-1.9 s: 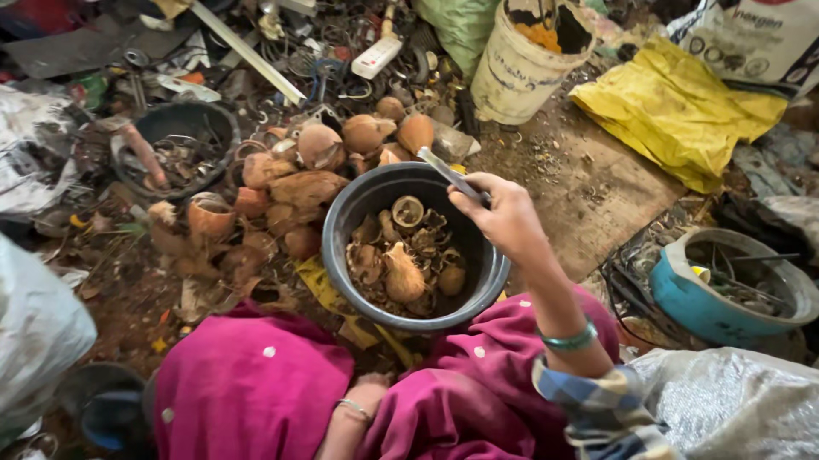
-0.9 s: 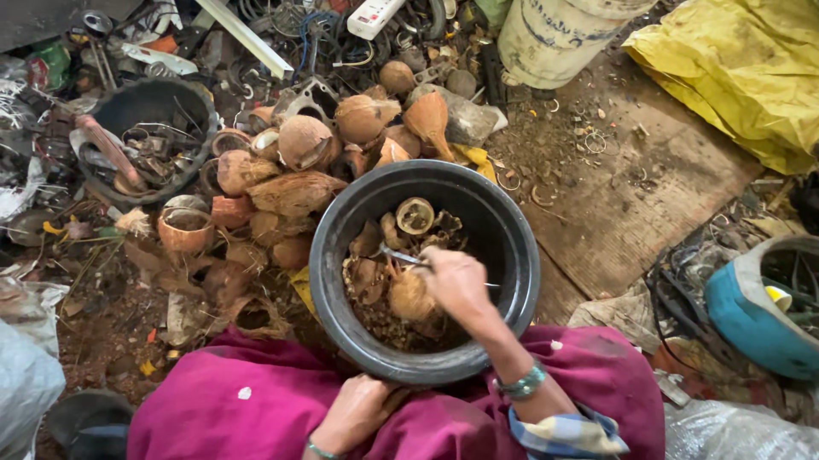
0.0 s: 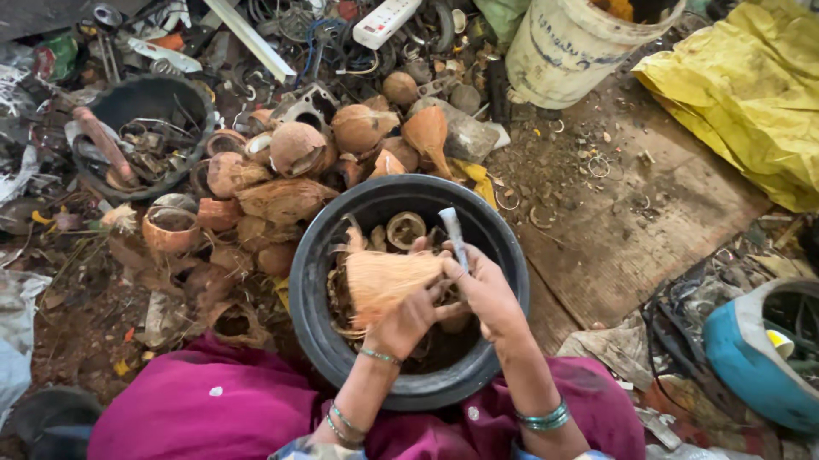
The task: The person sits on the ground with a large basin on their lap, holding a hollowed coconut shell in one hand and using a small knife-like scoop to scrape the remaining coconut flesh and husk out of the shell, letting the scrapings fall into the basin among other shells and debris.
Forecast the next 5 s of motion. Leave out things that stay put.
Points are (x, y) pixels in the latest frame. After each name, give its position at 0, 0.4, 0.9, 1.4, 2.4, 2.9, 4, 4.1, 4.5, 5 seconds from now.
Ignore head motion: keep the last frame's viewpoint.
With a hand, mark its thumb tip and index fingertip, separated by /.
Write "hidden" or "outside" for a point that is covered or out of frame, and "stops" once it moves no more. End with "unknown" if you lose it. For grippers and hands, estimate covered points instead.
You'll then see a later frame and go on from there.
husk-covered coconut shell: (388, 284) (256, 322) (276, 382) (272, 367) (263, 337) (439, 274) (369, 276) (366, 277) (395, 270) (406, 277)
small metal knife-like scoop: (456, 240) (442, 257) (450, 264) (420, 294) (437, 278) hidden (426, 265) (414, 270) (431, 269) (454, 279)
left hand: (381, 264)/(424, 242) (385, 285)/(387, 273) (264, 319)/(248, 306) (286, 363)/(288, 353) (245, 377)/(245, 341) (397, 248)/(421, 240) (340, 256)/(366, 246) (333, 257)/(363, 248) (369, 256)/(391, 248) (354, 264)/(393, 258)
right hand: (453, 259)/(449, 253) (438, 276)/(442, 259) (445, 280)/(451, 263) (427, 310)/(432, 298) (426, 302)/(419, 294) (465, 284)/(455, 270) (438, 283)/(443, 275) (429, 291)/(429, 274) (428, 290)/(433, 258) (432, 278)/(433, 282)

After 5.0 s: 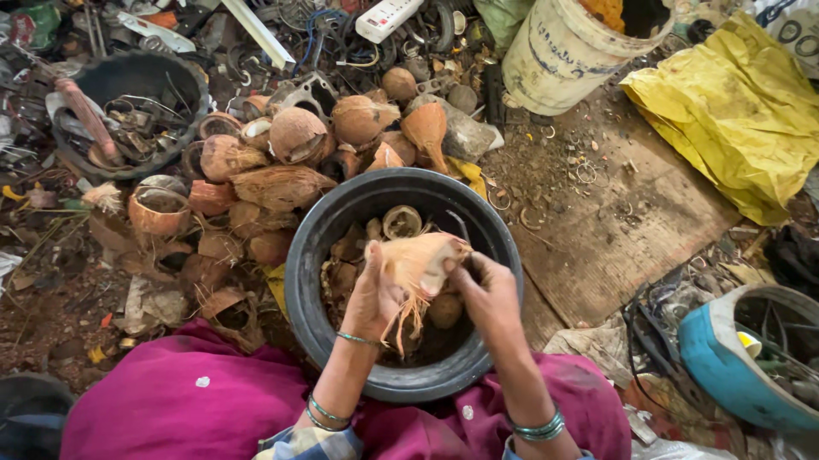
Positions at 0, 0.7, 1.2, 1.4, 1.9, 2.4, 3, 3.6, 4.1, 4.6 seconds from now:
husk-covered coconut shell: (420, 262) (374, 255) (369, 263) (368, 262) (370, 262) (374, 269) (380, 270) (393, 269) (384, 274) (381, 273)
small metal knife-like scoop: (468, 263) (409, 294) (398, 304) (397, 302) (400, 301) (396, 309) (404, 307) (428, 299) (425, 311) (402, 315)
left hand: (371, 247)/(408, 242) (352, 236)/(363, 233) (342, 235)/(356, 235) (340, 233)/(355, 234) (342, 234)/(355, 237) (344, 244)/(356, 246) (341, 248)/(363, 246) (363, 246)/(376, 249) (356, 242)/(375, 248) (353, 240)/(373, 247)
right hand: (447, 262)/(446, 267) (429, 308)/(425, 287) (417, 318)/(404, 301) (418, 316)/(404, 299) (424, 312)/(406, 295) (420, 319)/(408, 313) (417, 321)/(417, 319) (443, 306)/(440, 311) (446, 322)/(448, 315) (420, 328)/(423, 318)

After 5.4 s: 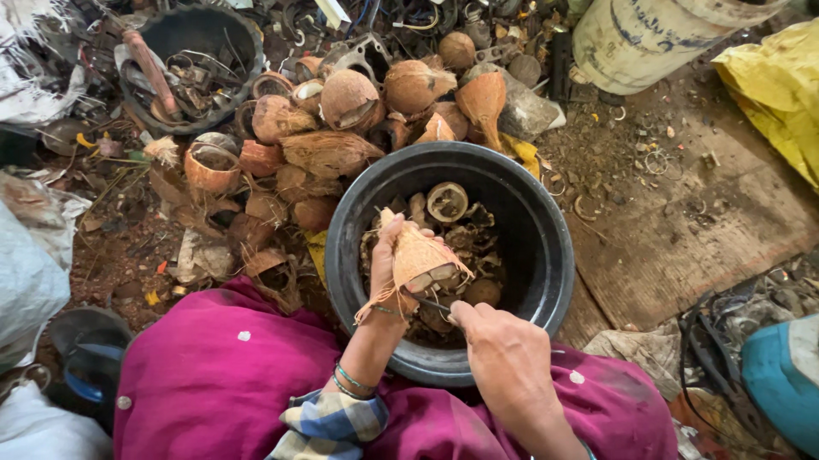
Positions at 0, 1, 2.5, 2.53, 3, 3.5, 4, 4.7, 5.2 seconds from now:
husk-covered coconut shell: (420, 258) (421, 240) (419, 256) (419, 256) (430, 256) (420, 248) (409, 249) (432, 233) (418, 247)
small metal knife-like scoop: (440, 308) (452, 296) (444, 309) (444, 309) (451, 300) (459, 303) (468, 306) (465, 281) (443, 295)
left hand: (396, 216)/(411, 226) (393, 205)/(394, 210) (399, 219)/(410, 229) (399, 219)/(411, 229) (406, 216)/(413, 221) (405, 219)/(402, 214) (377, 209)/(398, 217) (395, 214)/(408, 211) (390, 209)/(408, 213)
right hand: (470, 325)/(457, 313) (463, 307)/(472, 313) (460, 322)/(459, 319) (460, 322)/(459, 320) (455, 308)/(462, 313) (440, 310)/(439, 315) (496, 317)/(484, 311) (489, 297)/(486, 283) (460, 311)/(466, 303)

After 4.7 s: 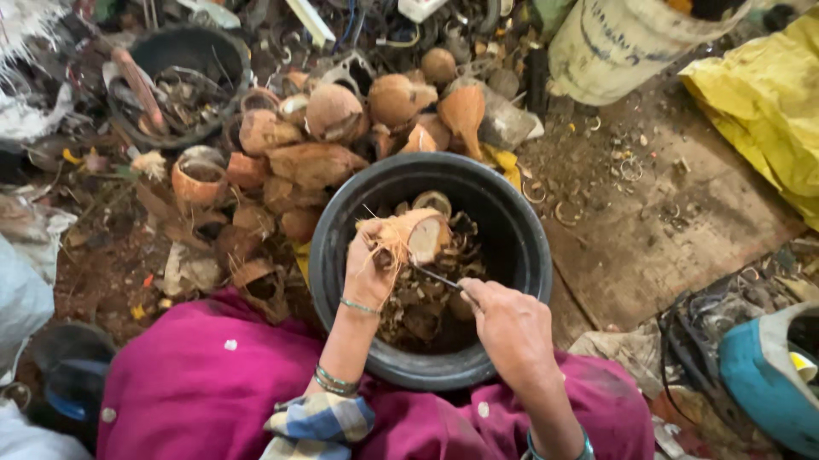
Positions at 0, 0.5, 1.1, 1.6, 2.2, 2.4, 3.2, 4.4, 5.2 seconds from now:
husk-covered coconut shell: (415, 238) (400, 250) (398, 255) (403, 251) (393, 255) (395, 260) (398, 257) (395, 261) (405, 262)
small metal knife-like scoop: (444, 281) (423, 295) (419, 297) (418, 296) (432, 290) (429, 293) (409, 299) (409, 298) (420, 306)
left hand: (378, 220)/(391, 218) (371, 215)/(389, 218) (365, 208)/(391, 225) (377, 210)/(393, 224) (361, 218)/(380, 232) (359, 216)/(373, 225) (376, 213)/(392, 231) (359, 212)/(384, 231) (378, 222)/(393, 237)
right hand: (467, 296)/(464, 283) (438, 309)/(444, 301) (432, 308)/(449, 312) (440, 309)/(441, 311) (449, 302)/(462, 307) (448, 302)/(465, 309) (432, 312)/(431, 314) (423, 309)/(439, 314) (423, 313)/(436, 321)

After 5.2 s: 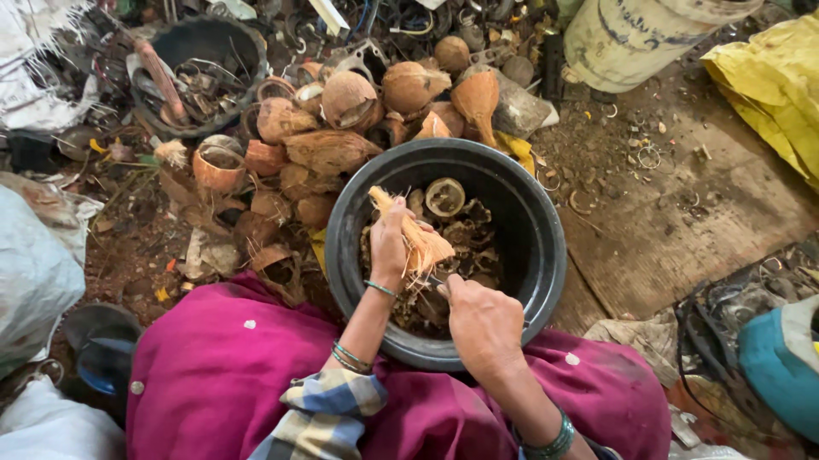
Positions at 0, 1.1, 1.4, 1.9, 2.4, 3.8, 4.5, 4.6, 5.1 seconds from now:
husk-covered coconut shell: (422, 241) (435, 232) (413, 246) (421, 252) (420, 253) (420, 245) (408, 256) (410, 257) (413, 251)
small metal knife-like scoop: (439, 281) (472, 275) (446, 291) (443, 296) (438, 296) (452, 286) (433, 311) (433, 309) (427, 296)
left hand: (397, 201)/(411, 216) (401, 203)/(421, 201) (398, 199)/(411, 209) (415, 210)/(424, 216) (414, 207)/(427, 219) (398, 204)/(429, 211) (387, 199)/(417, 206) (390, 199)/(420, 207) (392, 200)/(413, 209)
right hand: (442, 288)/(455, 296) (500, 289)/(490, 276) (482, 301)/(468, 288) (471, 307)/(466, 302) (464, 307)/(464, 309) (475, 296)/(471, 286) (463, 325)/(457, 315) (466, 323)/(457, 311) (457, 310)/(450, 302)

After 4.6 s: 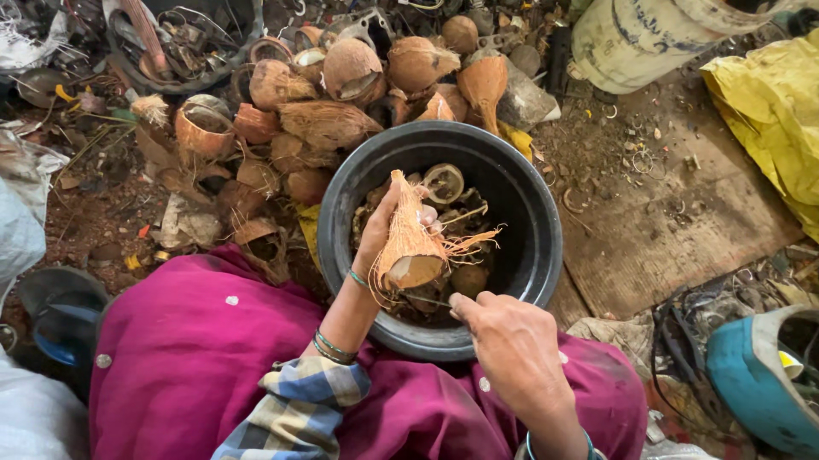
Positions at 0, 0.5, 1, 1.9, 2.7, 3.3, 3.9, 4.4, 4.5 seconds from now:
husk-covered coconut shell: (409, 245) (411, 239) (399, 239) (414, 221) (410, 238) (405, 239) (397, 243) (397, 239) (394, 234)
small metal knife-like scoop: (433, 302) (428, 287) (420, 276) hidden hidden (446, 285) (419, 289) (411, 280) (411, 276)
left hand: (394, 184)/(424, 194) (393, 185)/(414, 195) (369, 187)/(391, 196) (420, 167)/(443, 185) (387, 185)/(412, 197) (383, 212)/(404, 205) (386, 190)/(422, 203) (388, 194)/(404, 204) (380, 195)/(397, 204)
right hand: (466, 318)/(457, 305) (458, 304)/(450, 296) (447, 297)/(444, 293) (461, 239)/(442, 225) unknown

